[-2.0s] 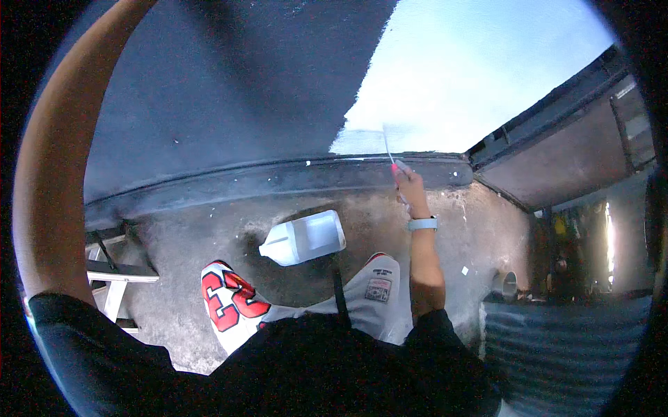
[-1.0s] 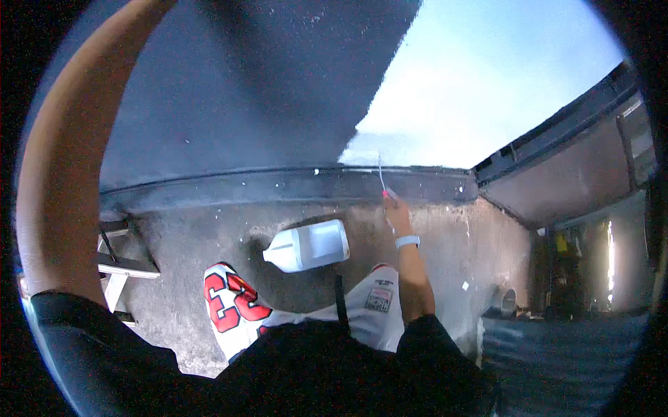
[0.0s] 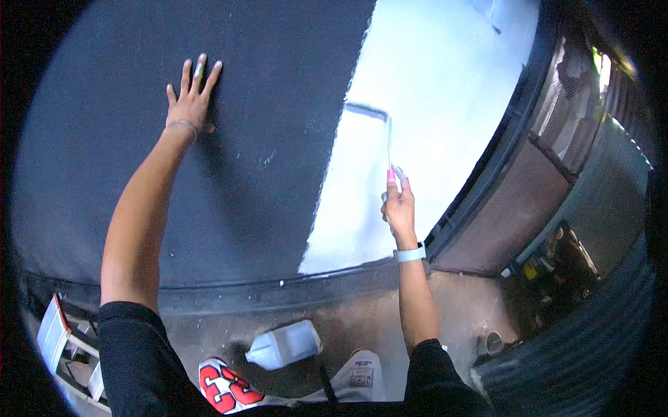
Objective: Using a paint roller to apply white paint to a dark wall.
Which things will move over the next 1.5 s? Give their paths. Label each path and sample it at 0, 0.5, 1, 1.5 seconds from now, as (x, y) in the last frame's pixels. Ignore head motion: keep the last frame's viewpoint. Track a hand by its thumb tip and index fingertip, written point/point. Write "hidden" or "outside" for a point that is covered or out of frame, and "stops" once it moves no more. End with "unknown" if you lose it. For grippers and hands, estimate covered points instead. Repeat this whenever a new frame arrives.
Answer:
paint roller with pink handle: (389, 143) (432, 28) outside outside
right hand: (390, 180)/(393, 169) (432, 53)/(432, 50) outside (408, 14)/(409, 13)

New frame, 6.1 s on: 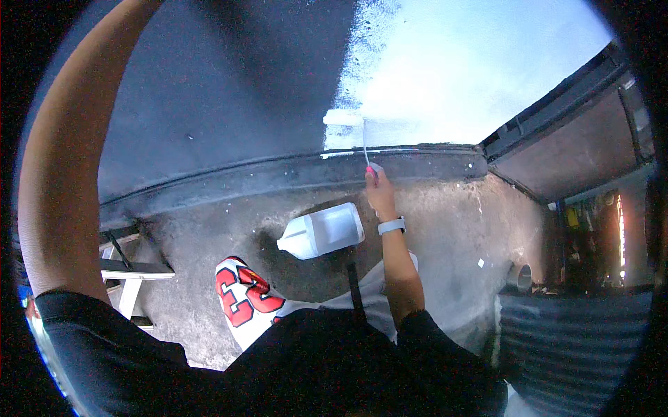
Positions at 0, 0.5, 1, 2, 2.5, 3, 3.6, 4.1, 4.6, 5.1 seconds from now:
paint roller with pink handle: (365, 146) (367, 140) (360, 158) outside hidden hidden hidden outside outside outside
right hand: (368, 173)/(371, 166) (368, 170)/(370, 162) (363, 182)/(368, 174) (442, 25)/(455, 9) unknown

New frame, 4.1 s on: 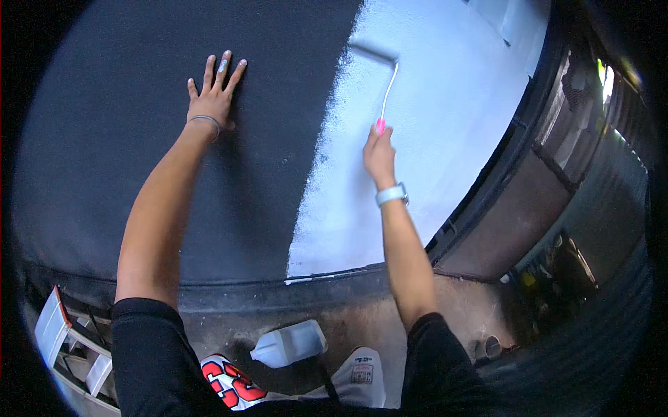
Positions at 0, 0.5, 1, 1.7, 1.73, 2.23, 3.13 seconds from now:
paint roller with pink handle: (388, 91) (383, 113) (378, 115) (396, 77) (395, 86) (382, 122) (352, 195)
right hand: (372, 128)/(379, 133) (368, 151)/(373, 155) (382, 150)/(363, 149) (394, 106)/(379, 126) (392, 118)/(378, 138) (378, 155)/(366, 179) (349, 223)/(343, 244)

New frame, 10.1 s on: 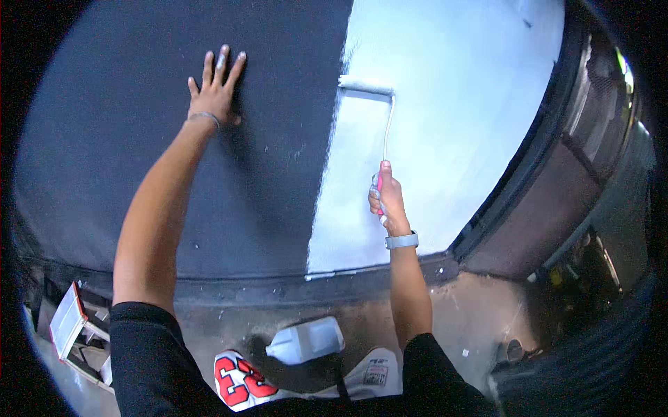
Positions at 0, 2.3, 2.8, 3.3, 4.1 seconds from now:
paint roller with pink handle: (388, 128) (423, 343) (439, 338) (440, 338) (467, 397)
right hand: (388, 162)/(382, 188) (412, 363)/(409, 372) (421, 368)/(418, 381) (424, 378)/(415, 383) outside

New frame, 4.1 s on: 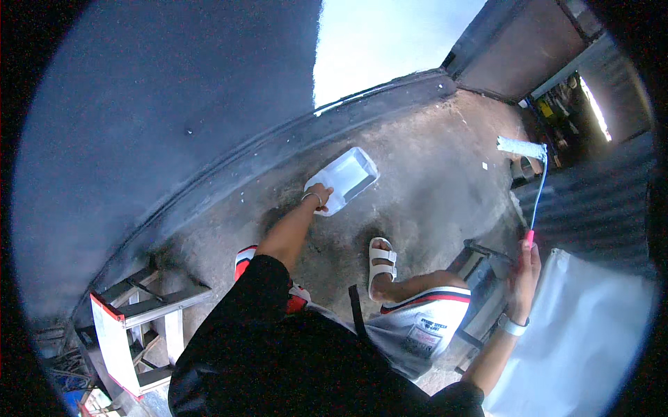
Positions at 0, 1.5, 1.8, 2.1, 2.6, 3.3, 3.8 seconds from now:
paint roller with pink handle: (540, 191) (271, 224) (281, 215) (275, 213) (270, 214) (274, 211) (283, 218)
cut-open white plastic jug paint tray: (342, 180) (238, 231) (243, 234) (246, 231) (245, 229) stops
left hand: (335, 190)/(324, 193) (238, 231)/(230, 227) (249, 238)/(235, 225) (246, 252)/(228, 222) (238, 241)/(227, 223) (243, 238)/(235, 222) (242, 235)/(232, 218)
right hand: (530, 239)/(522, 247) (301, 242)/(303, 235) (299, 231)/(302, 233) (286, 233)/(287, 228) (282, 234)/(284, 232) (289, 231)/(289, 227) (297, 236)/(300, 234)

